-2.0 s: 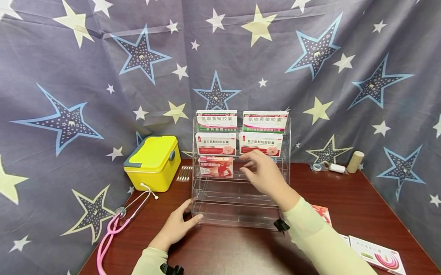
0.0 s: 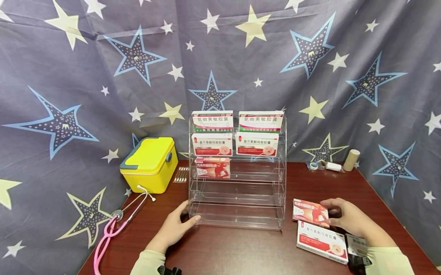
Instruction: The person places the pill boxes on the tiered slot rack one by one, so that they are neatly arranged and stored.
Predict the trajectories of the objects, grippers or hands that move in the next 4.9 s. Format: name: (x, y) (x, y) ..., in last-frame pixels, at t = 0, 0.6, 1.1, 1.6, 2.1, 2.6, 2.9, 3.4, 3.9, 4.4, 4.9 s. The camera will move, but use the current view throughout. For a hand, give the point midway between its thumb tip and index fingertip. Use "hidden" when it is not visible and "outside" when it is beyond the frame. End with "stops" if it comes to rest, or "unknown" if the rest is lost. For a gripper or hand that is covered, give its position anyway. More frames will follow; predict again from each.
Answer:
small red pill box: (311, 213) (316, 210) (327, 180) (288, 150) (259, 159) (257, 166) stops
right hand: (318, 212) (323, 208) (339, 182) (302, 149) (270, 156) (267, 162) (267, 163) (267, 165) (267, 165) (315, 187) (360, 236)

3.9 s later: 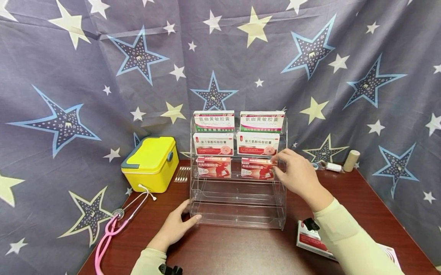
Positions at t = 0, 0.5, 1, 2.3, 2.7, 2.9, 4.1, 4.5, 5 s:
white pill box with pink arcs: (388, 254) (388, 254) (388, 254) (371, 239) (371, 239) (369, 236) (333, 184) (257, 182) (221, 187)
right hand: (268, 165) (315, 187) (360, 236) (365, 232) (367, 230) (369, 228) (339, 188) (267, 180) (230, 183)

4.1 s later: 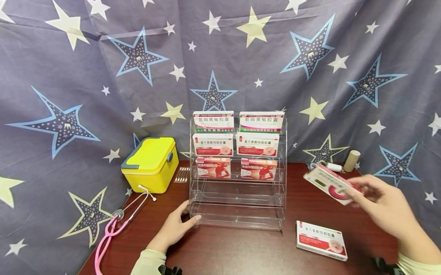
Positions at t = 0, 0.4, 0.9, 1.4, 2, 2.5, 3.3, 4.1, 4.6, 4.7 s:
white pill box with pink arcs: (332, 184) (257, 182) (220, 188) (221, 187) (212, 191) stops
right hand: (339, 188) (267, 180) (229, 184) (229, 183) (220, 187) (220, 189) (296, 215) (326, 234) (329, 239) (330, 239)

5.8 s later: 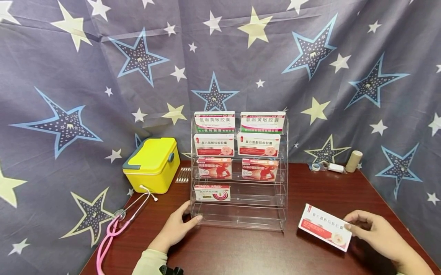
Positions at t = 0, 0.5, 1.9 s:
white pill box with red band: (325, 228) (303, 185) hidden
right hand: (338, 222) (321, 185) unknown

